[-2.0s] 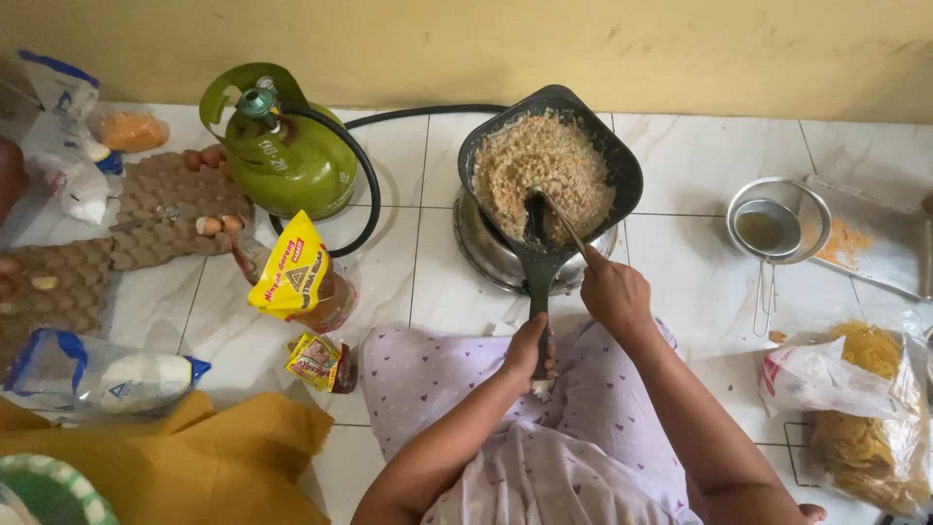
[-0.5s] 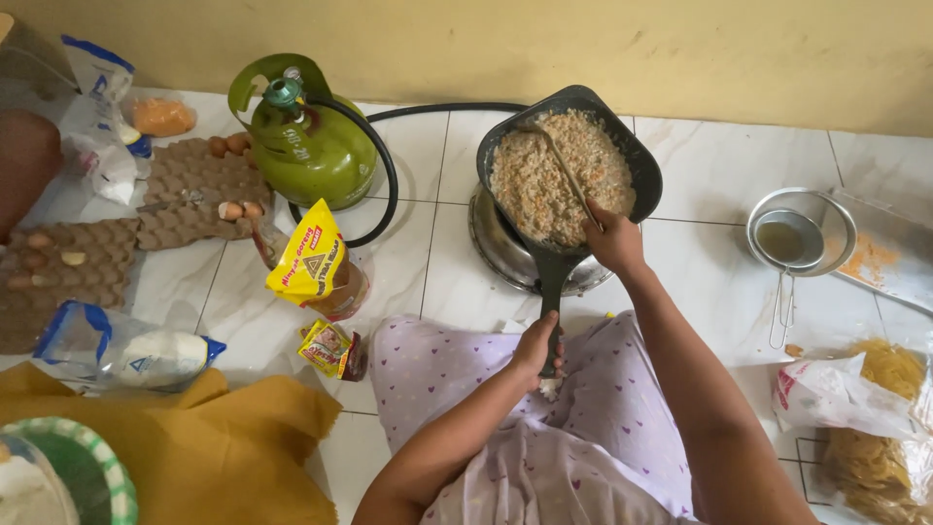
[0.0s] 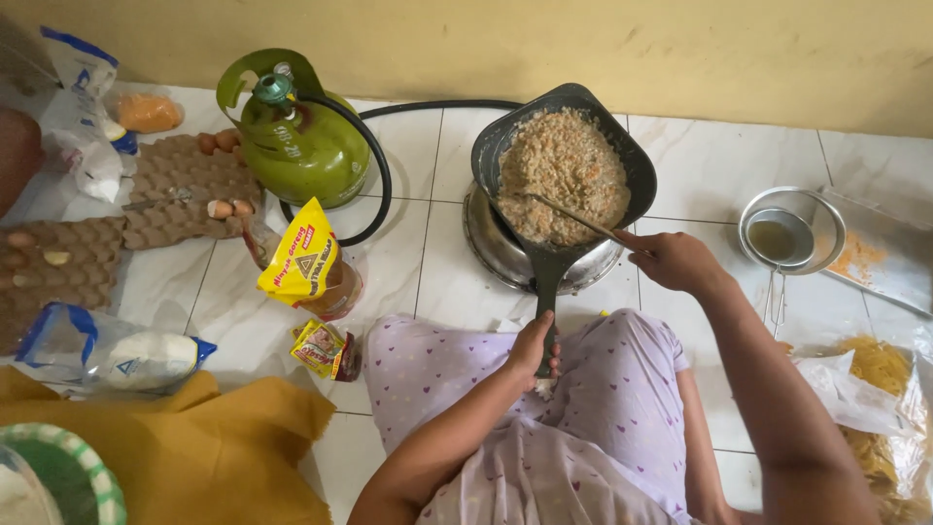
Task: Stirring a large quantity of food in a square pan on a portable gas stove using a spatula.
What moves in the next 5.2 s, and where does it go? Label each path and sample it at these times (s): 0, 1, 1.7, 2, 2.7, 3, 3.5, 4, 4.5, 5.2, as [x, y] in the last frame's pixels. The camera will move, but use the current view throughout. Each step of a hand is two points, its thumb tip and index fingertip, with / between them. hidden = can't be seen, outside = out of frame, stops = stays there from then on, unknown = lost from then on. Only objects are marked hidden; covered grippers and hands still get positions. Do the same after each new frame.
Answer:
long-handled slotted spatula: [577, 219] [558, 222] [586, 248] [552, 216] [616, 248] [571, 230] [581, 211] [564, 239] [559, 194] [546, 197]
right hand: [635, 257]/[620, 237] [594, 268]/[590, 250] [642, 299]/[626, 276] [583, 271]/[581, 243] [696, 288]/[675, 270] [613, 280]/[602, 257] [616, 262]/[621, 244] [609, 292]/[606, 271] [582, 259]/[586, 239] [574, 254]/[573, 234]

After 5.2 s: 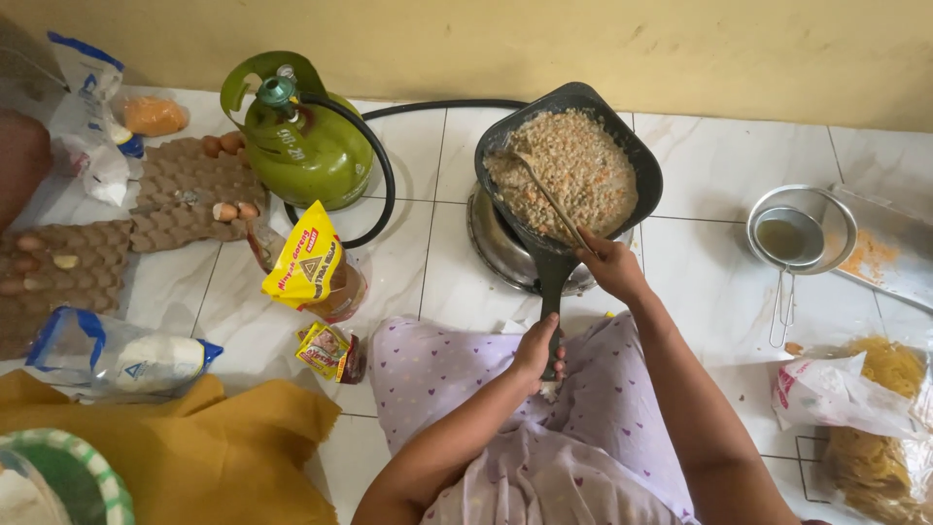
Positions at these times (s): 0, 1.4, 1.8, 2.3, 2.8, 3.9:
long-handled slotted spatula: [550, 198] [574, 210] [604, 222] [649, 177] [597, 207] [601, 222]
right hand: [578, 256]/[578, 235] [604, 250]/[599, 229] [665, 266]/[649, 246] [675, 239]/[677, 223] [613, 246]/[614, 235] [639, 276]/[631, 253]

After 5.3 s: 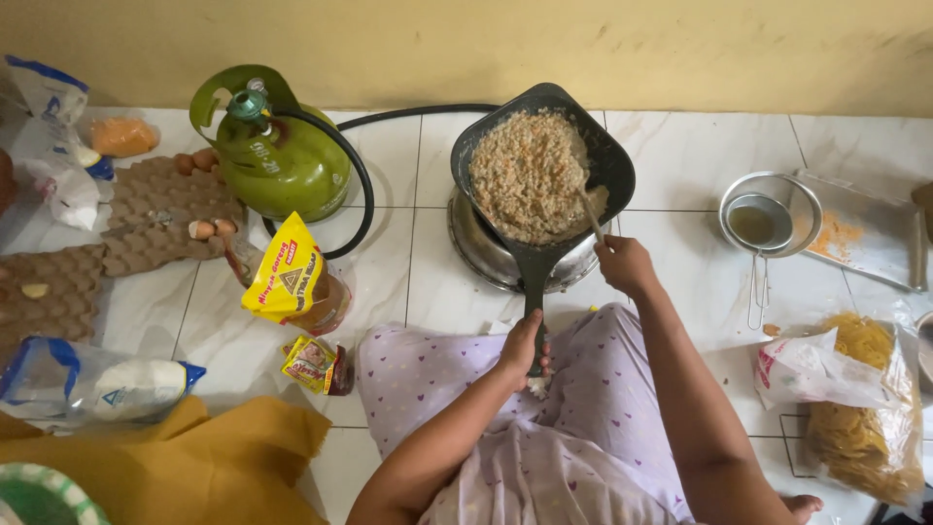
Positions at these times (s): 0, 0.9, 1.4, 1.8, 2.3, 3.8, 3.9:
long-handled slotted spatula: [592, 217] [579, 244] [565, 242] [567, 225] [572, 211] [604, 167] [596, 162]
right hand: [600, 249]/[602, 243] [646, 284]/[639, 277] [606, 292]/[593, 263] [603, 281]/[594, 254] [616, 257]/[600, 235] [624, 216]/[626, 222] [617, 207]/[617, 213]

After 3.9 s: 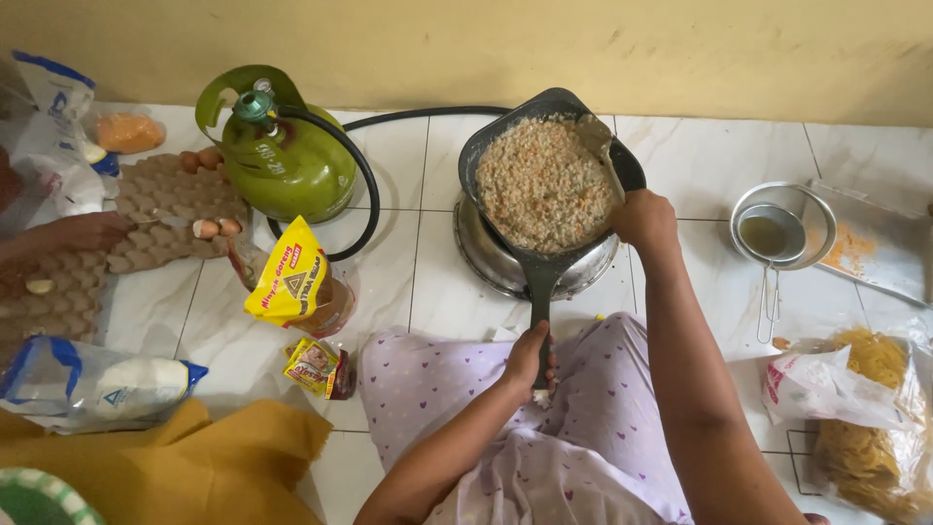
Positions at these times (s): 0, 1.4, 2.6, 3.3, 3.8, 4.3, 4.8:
long-handled slotted spatula: [608, 165] [571, 157] [593, 228] [608, 220] [638, 196] [609, 209] [648, 187]
right hand: [629, 212]/[628, 218] [601, 192]/[605, 187] [619, 295]/[623, 274] [631, 283]/[634, 264] [647, 258]/[652, 248] [627, 270]/[632, 260] [651, 241]/[660, 234]

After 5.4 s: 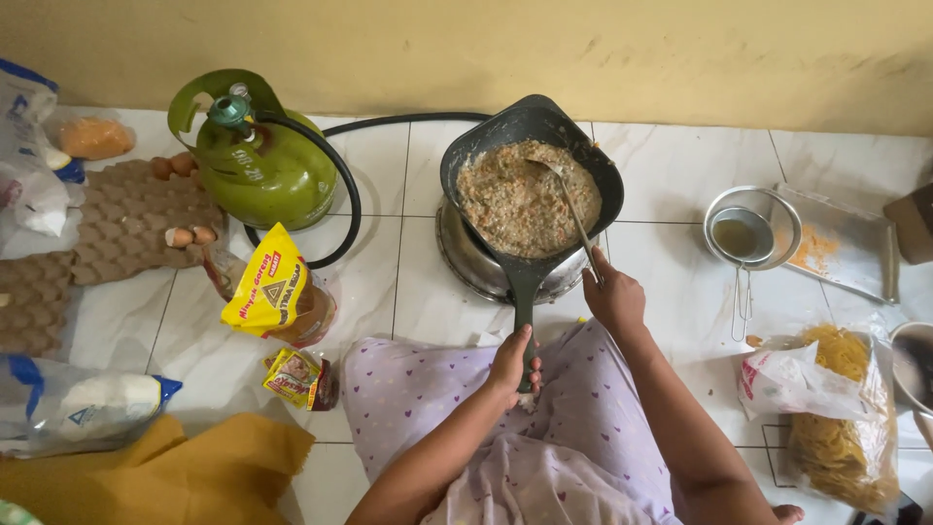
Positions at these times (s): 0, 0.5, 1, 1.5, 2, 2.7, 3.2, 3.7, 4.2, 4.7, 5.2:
long-handled slotted spatula: [574, 214] [570, 216] [576, 211] [566, 236] [566, 236] [566, 236] [559, 227] [630, 230] [636, 197] [599, 170] [610, 181]
right hand: [586, 274]/[594, 252] [585, 278]/[599, 248] [612, 274]/[609, 253] [615, 206]/[631, 189] [593, 181]/[590, 160] [576, 239]/[580, 208] [582, 283]/[594, 271] [657, 292]/[660, 284] [656, 250]/[662, 249] [613, 220]/[620, 215] [651, 233]/[650, 224]

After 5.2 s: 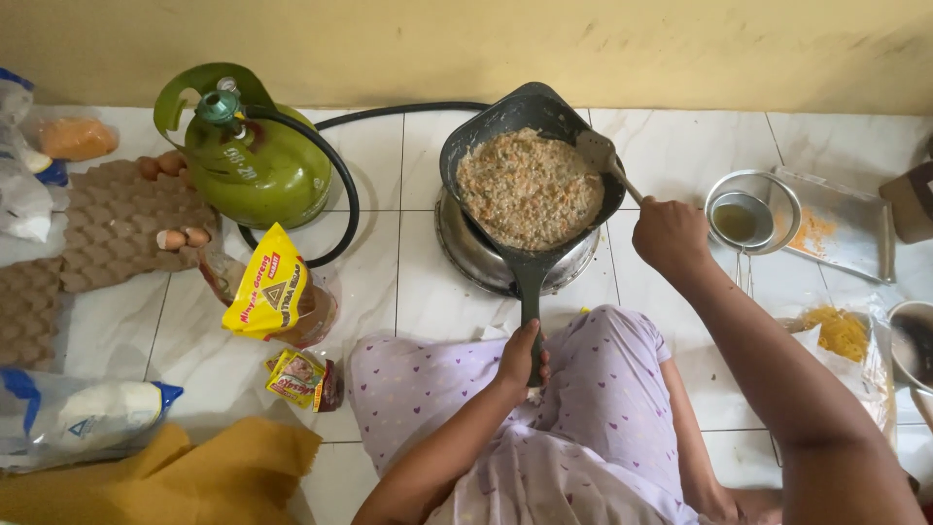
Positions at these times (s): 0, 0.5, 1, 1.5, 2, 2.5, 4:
long-handled slotted spatula: [617, 172] [578, 199] [620, 231] [575, 251] [558, 208] [634, 241] [555, 214]
right hand: [658, 224]/[656, 215] [612, 227]/[611, 224] [698, 277]/[682, 252] [609, 308]/[603, 278] [588, 255]/[582, 233] [709, 284]/[684, 255] [569, 249]/[572, 241]

